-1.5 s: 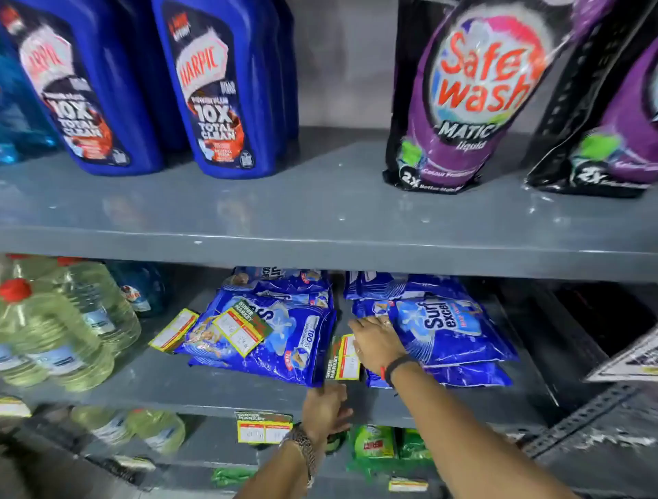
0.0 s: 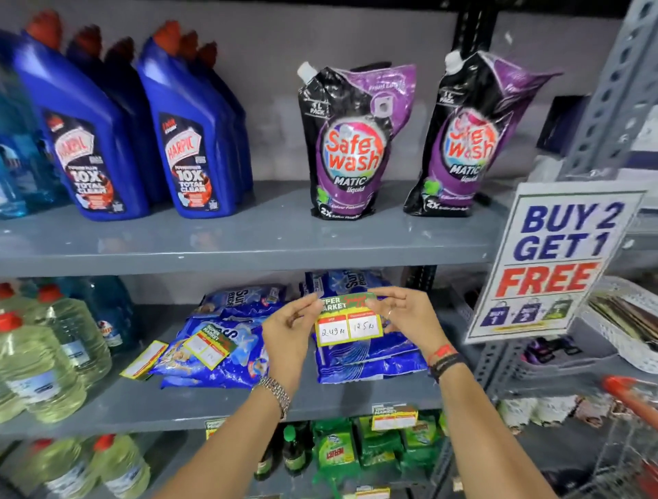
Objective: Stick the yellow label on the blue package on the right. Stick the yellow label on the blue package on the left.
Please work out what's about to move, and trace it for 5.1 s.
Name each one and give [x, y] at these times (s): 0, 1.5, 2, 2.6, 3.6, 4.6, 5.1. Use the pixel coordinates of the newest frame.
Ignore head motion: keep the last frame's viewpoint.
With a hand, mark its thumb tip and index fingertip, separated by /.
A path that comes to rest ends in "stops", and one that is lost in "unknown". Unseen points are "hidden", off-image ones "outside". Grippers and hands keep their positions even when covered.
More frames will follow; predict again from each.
yellow price label marked 249 / 125: [347, 320] [409, 271] stops
yellow price label marked 248 / 124: [209, 346] [209, 346] [209, 346] [203, 343] [173, 327] [130, 282] [133, 280]
left hand: [320, 304]/[316, 294] [396, 247]/[389, 237] [369, 255]/[383, 239] [181, 346]/[188, 335] [137, 309]/[142, 307] [88, 261]/[90, 257] [100, 257]/[104, 245]
right hand: [367, 304]/[369, 297] [413, 251]/[432, 235] [445, 249]/[439, 232] [235, 352]/[256, 344] [174, 313]/[179, 307] [134, 260]/[140, 251] [129, 257]/[141, 241]

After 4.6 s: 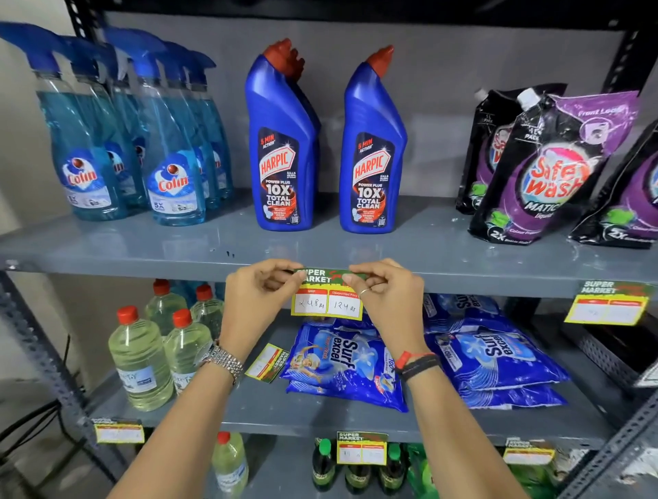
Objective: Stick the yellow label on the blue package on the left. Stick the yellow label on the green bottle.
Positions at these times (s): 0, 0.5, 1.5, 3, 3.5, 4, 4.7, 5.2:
yellow price label marked 84: [266, 362] [266, 362] [266, 362] [263, 348] [269, 351] [161, 314] [130, 286] [133, 283]
left hand: [304, 273]/[302, 269] [315, 270]/[309, 257] [223, 309]/[221, 286] [192, 340]/[206, 327] [214, 329]/[222, 326] [75, 293]/[83, 283] [51, 259]/[48, 253] [68, 251]/[76, 238]
right hand: [345, 275]/[348, 266] [332, 271]/[341, 255] [368, 307]/[365, 285] [272, 350]/[267, 347] [263, 333]/[267, 328] [130, 289]/[138, 284] [105, 261]/[109, 263] [62, 255]/[117, 245]

